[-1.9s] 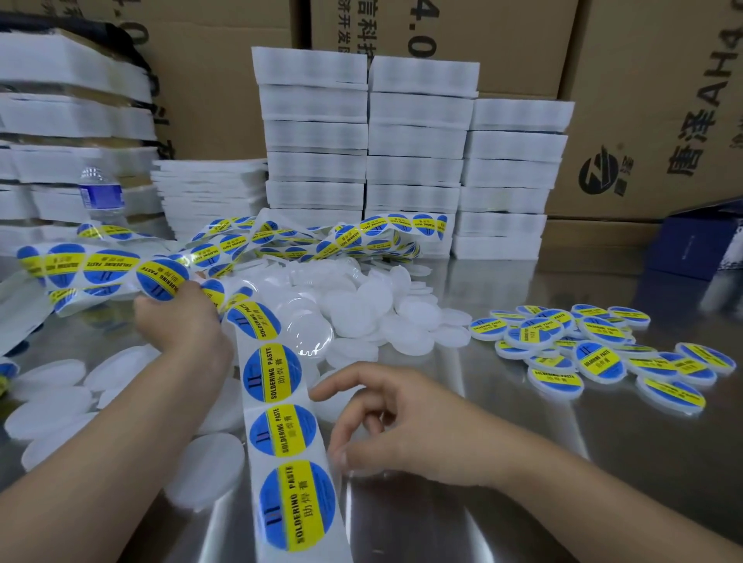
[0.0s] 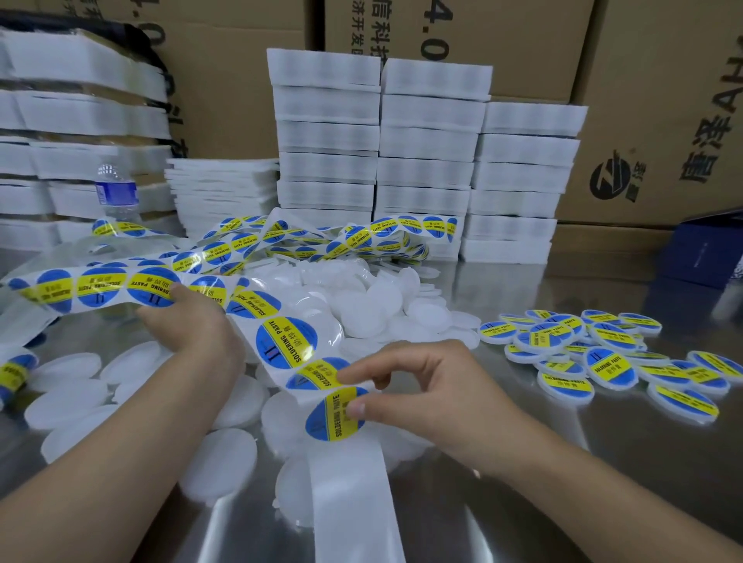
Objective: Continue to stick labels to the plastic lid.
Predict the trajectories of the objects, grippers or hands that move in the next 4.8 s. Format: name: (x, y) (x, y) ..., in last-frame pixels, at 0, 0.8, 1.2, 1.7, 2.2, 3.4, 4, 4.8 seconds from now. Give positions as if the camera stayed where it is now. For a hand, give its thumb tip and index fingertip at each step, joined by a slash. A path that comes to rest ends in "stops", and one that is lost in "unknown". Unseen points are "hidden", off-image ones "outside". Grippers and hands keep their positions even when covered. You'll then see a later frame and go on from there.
long backing strip of blue and yellow labels: (284, 342) (276, 359) (297, 366) (306, 376) (332, 372) (347, 400) (346, 399) (351, 416)
round blue and yellow label: (337, 414) (440, 431) (486, 295) (477, 295) (476, 254) (396, 314) (390, 320) (412, 329)
round white plastic lid: (460, 338) (460, 338) (460, 338) (462, 347) (472, 327) (394, 330) (392, 327) (417, 332)
round blue and yellow label: (318, 376) (289, 407) (305, 426) (329, 452) (358, 485) hidden hidden hidden
round blue and yellow label: (286, 342) (276, 357) (293, 374) (316, 399) (344, 428) hidden hidden hidden
left hand: (174, 288)/(154, 301) (176, 290)/(165, 302) (276, 264)/(247, 262) (300, 270)/(270, 283) (345, 306)/(338, 272) (383, 335)/(389, 342) (380, 335)/(386, 344) (403, 341)/(406, 350)
right hand: (337, 413)/(330, 385) (480, 402)/(450, 394) (478, 350)/(468, 295) (480, 340)/(464, 291) (462, 313)/(463, 254) (439, 299)/(412, 315) (429, 304)/(407, 315) (410, 310)/(412, 310)

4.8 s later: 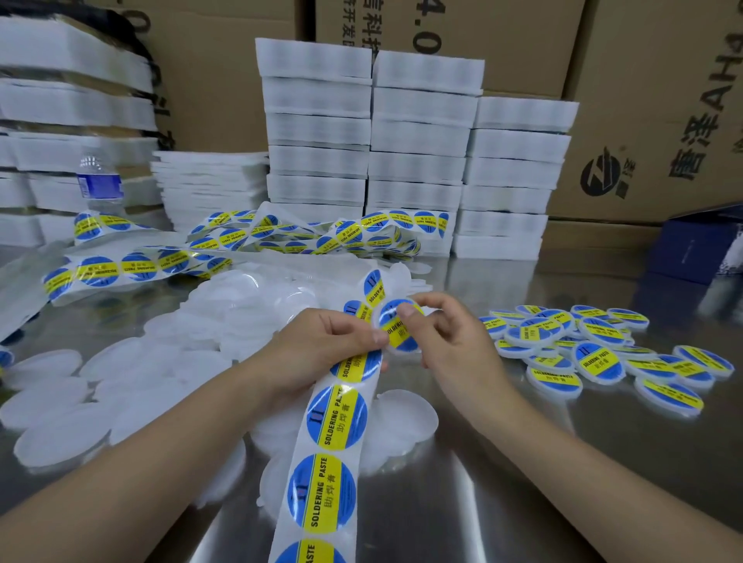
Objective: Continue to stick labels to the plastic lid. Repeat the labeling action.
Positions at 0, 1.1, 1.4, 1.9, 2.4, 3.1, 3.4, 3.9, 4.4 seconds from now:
long backing strip of blue and yellow labels: (338, 412) (343, 430) (344, 422) (354, 405) (356, 401) (366, 397) (366, 389) (357, 390) (350, 366)
round blue and yellow label: (401, 324) (408, 352) (406, 352) (431, 303) hidden hidden hidden hidden hidden
round white plastic lid: (401, 325) (408, 355) (406, 354) (429, 305) hidden hidden hidden hidden hidden
round blue and yellow label: hidden hidden hidden hidden hidden hidden hidden (374, 452) (361, 381)
round white plastic lid: (453, 316) (453, 316) (453, 316) (453, 316) (453, 316) (453, 316) (447, 334) (435, 348) (435, 348)
round blue and yellow label: hidden hidden hidden hidden hidden hidden hidden (357, 391) (335, 343)
left hand: (390, 336)/(395, 345) (401, 362)/(400, 376) (397, 348)/(402, 364) (380, 316)/(398, 338) (375, 327)/(393, 336) (375, 355)/(395, 318) (373, 351)/(394, 333) (336, 314)/(348, 295) (321, 291)/(331, 298)
right hand: (399, 304)/(401, 304) (399, 313)/(411, 348) (407, 308)/(408, 344) (401, 327)/(421, 274) (520, 331)/(518, 313) (463, 341)/(453, 308) (462, 340)/(444, 316) (420, 323)/(411, 306) (358, 393)/(346, 348)

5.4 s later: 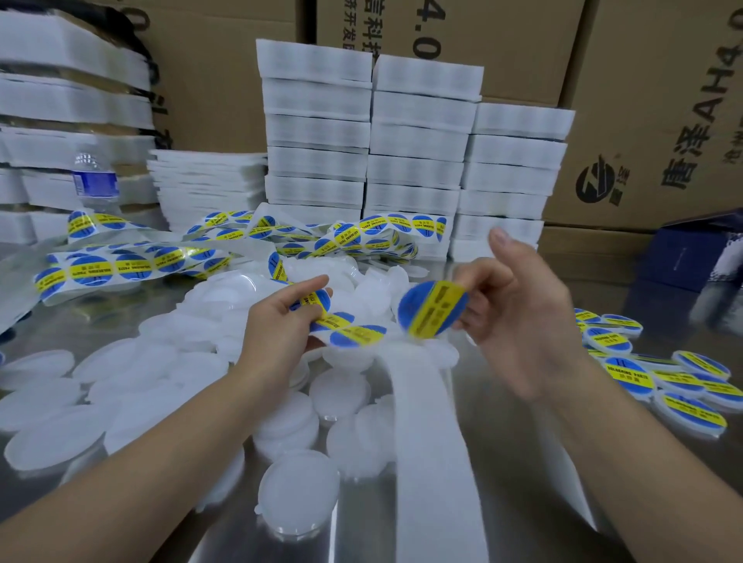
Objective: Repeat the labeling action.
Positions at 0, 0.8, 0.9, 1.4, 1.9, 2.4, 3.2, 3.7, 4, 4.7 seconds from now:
long backing strip of blue and yellow labels: (371, 342) (351, 397) (352, 396) (353, 399) (344, 398) (346, 403) (344, 400) (342, 398) (340, 405) (334, 428)
round blue and yellow label: (432, 309) (451, 288) (456, 278) (418, 297) (409, 286) (389, 315) (383, 317) (380, 316) (387, 314) (402, 351)
round white plastic lid: (440, 354) (439, 351) (442, 346) (394, 338) (375, 319) (386, 326) (383, 320) (379, 317) (385, 315) (401, 351)
round blue and yellow label: (356, 335) (356, 453) (356, 449) (359, 458) (346, 453) (343, 463) (340, 462) (338, 461) (331, 476) (306, 502)
round blue and yellow label: (331, 322) (350, 392) (350, 390) (352, 396) (344, 393) (346, 401) (344, 396) (342, 394) (340, 404) (333, 430)
left hand: (316, 311)/(330, 277) (353, 338)/(383, 332) (356, 336)/(383, 329) (376, 333)/(382, 309) (367, 328)/(372, 339) (375, 335)/(379, 343) (375, 328)/(380, 335) (367, 325)/(374, 332) (377, 325)/(385, 333) (388, 360)/(390, 364)
right hand: (481, 235)/(458, 293) (423, 356)/(443, 286) (424, 346)/(446, 276) (393, 314)/(415, 277) (451, 272)/(419, 282) (428, 287)/(398, 306) (425, 287)/(396, 308) (431, 284)/(416, 280) (392, 308)/(392, 287) (386, 328)/(417, 354)

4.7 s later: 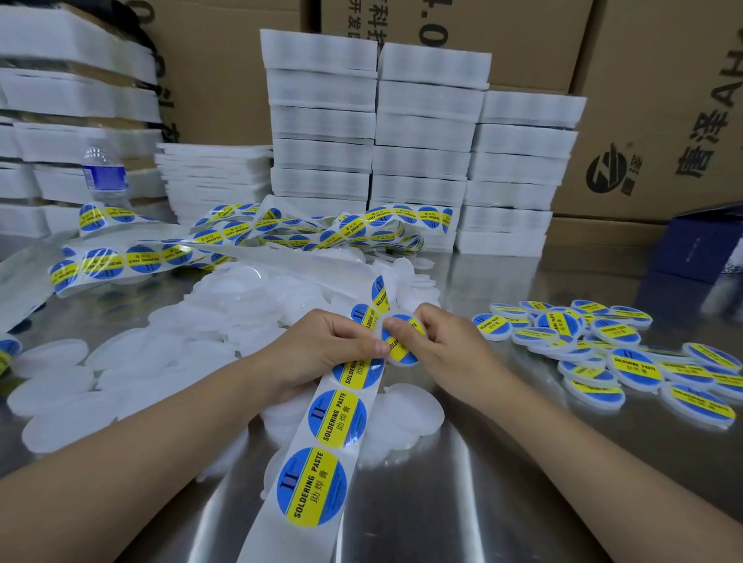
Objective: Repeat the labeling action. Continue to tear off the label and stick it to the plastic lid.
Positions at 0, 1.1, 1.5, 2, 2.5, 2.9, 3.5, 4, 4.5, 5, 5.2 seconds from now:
long backing strip of blue and yellow labels: (338, 416) (348, 377) (354, 376) (349, 377) (358, 382) (360, 384) (351, 378) (340, 379) (340, 378) (348, 387) (346, 389)
round blue and yellow label: (403, 339) (490, 301) (488, 323) stops
round white plastic lid: (403, 340) (490, 302) (488, 324) stops
round blue and yellow label: (311, 486) (348, 433) (361, 402) (349, 370) (358, 374) (363, 384) (386, 299) hidden hidden hidden hidden
round white plastic lid: (413, 410) (413, 410) (413, 410) (413, 410) (413, 410) (413, 410) (413, 410) (428, 411) (410, 383) (398, 328) (392, 328)
round blue and yellow label: (337, 418) (348, 371) (347, 350) (340, 335) (345, 339) (348, 342) (338, 335) (335, 349) (337, 351) (347, 361) (346, 363)
round white plastic lid: hidden hidden hidden hidden hidden hidden hidden hidden (423, 359) (410, 375) (410, 375)
left hand: (391, 350)/(394, 354) (364, 327)/(376, 304) (353, 327)/(350, 269) (353, 315)/(339, 264) (355, 324)/(350, 273) (353, 326)/(359, 273) (343, 321)/(363, 303) (344, 320)/(365, 312) (348, 320)/(368, 311) (374, 336)/(379, 310) (377, 335)/(384, 322)
right hand: (389, 318)/(420, 344) (472, 311)/(506, 283) (519, 319)/(549, 281) (349, 368)/(340, 330) (358, 357)/(352, 345) (363, 361)/(366, 363) (394, 313)/(394, 305) (380, 414)/(387, 317) (395, 369)/(413, 296) (388, 296)/(403, 280) (388, 298)/(400, 281)

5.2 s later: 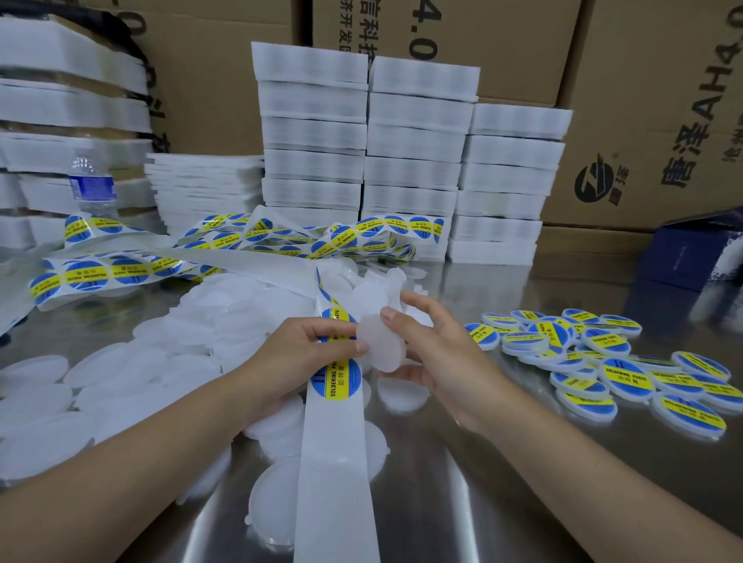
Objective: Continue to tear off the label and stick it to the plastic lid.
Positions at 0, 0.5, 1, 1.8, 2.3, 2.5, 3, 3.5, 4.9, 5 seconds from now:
long backing strip of blue and yellow labels: (336, 404) (332, 397) (336, 399) (335, 401) (335, 401) (333, 402) (329, 414) (327, 420) (362, 384) (363, 385)
round blue and yellow label: hidden (409, 270) (385, 325) (378, 331) (375, 330) (375, 331) (385, 342) (387, 350) hidden hidden
round blue and yellow label: (336, 377) (331, 369) (335, 372) (334, 374) (335, 375) (333, 376) (332, 393) (333, 401) (353, 354) (355, 356)
left hand: (367, 349)/(374, 335) (362, 333)/(363, 340) (363, 342)/(368, 342) (363, 340)/(371, 343) (363, 341)/(370, 347) (362, 342)/(369, 348) (370, 352)/(378, 361) (377, 360)/(381, 367) (361, 364)/(369, 311) (363, 365)/(370, 314)
right hand: (378, 311)/(390, 293) (449, 262)/(418, 283) (431, 286)/(406, 322) (424, 298)/(399, 329) (428, 297)/(394, 324) (443, 284)/(413, 293) (367, 335)/(371, 326) (386, 315)/(401, 344) (411, 316)/(406, 291) (380, 343)/(371, 316)

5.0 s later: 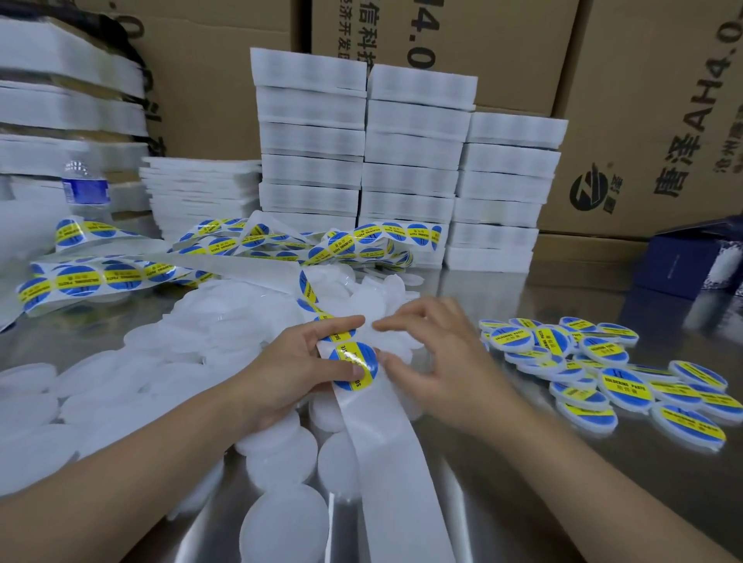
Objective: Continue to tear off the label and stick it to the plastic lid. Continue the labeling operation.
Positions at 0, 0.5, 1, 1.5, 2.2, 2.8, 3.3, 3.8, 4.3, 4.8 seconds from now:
long backing strip of blue and yellow labels: (361, 395) (363, 401) (356, 405) (340, 400) (330, 392) (333, 399) stops
round blue and yellow label: (353, 366) (355, 376) (350, 378) (337, 377) (394, 308) (411, 268) (372, 269) (389, 334) (377, 343) (375, 343)
round white plastic lid: (400, 401) (400, 401) (400, 401) (400, 401) (400, 401) (395, 357) (381, 354) (374, 347) stops
left hand: (361, 375)/(369, 322) (367, 382)/(384, 351) (364, 385)/(378, 328) (338, 342)/(356, 301) (332, 356)/(350, 304) (354, 353)/(366, 348) (364, 362)/(365, 375) (359, 353)/(365, 368) stops
right hand: (379, 352)/(370, 324) (374, 364)/(367, 353) (364, 359)/(362, 366) (364, 342)/(350, 388) (380, 349)/(395, 313) (370, 370)/(402, 275) (362, 375)/(367, 283) (437, 287)/(408, 332) (431, 301)/(398, 334) (430, 304)/(396, 337)

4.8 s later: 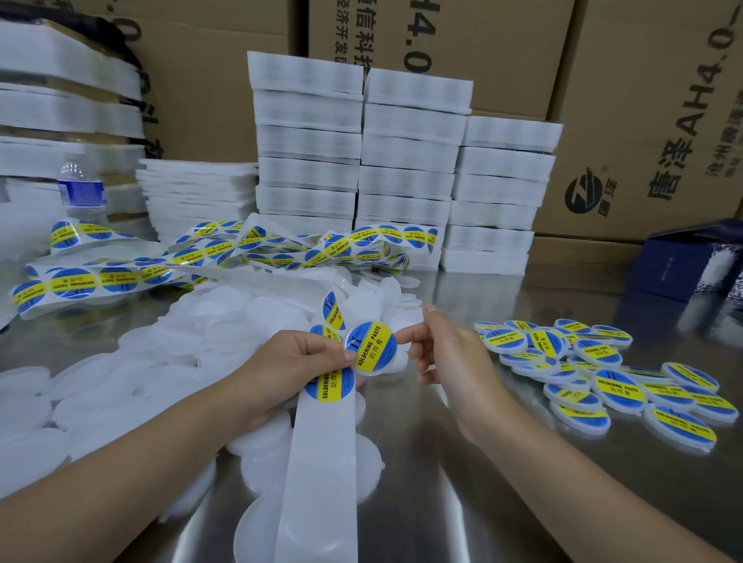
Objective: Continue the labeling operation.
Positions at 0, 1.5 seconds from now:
right hand: (425, 307)/(391, 340) (358, 348)/(370, 346)

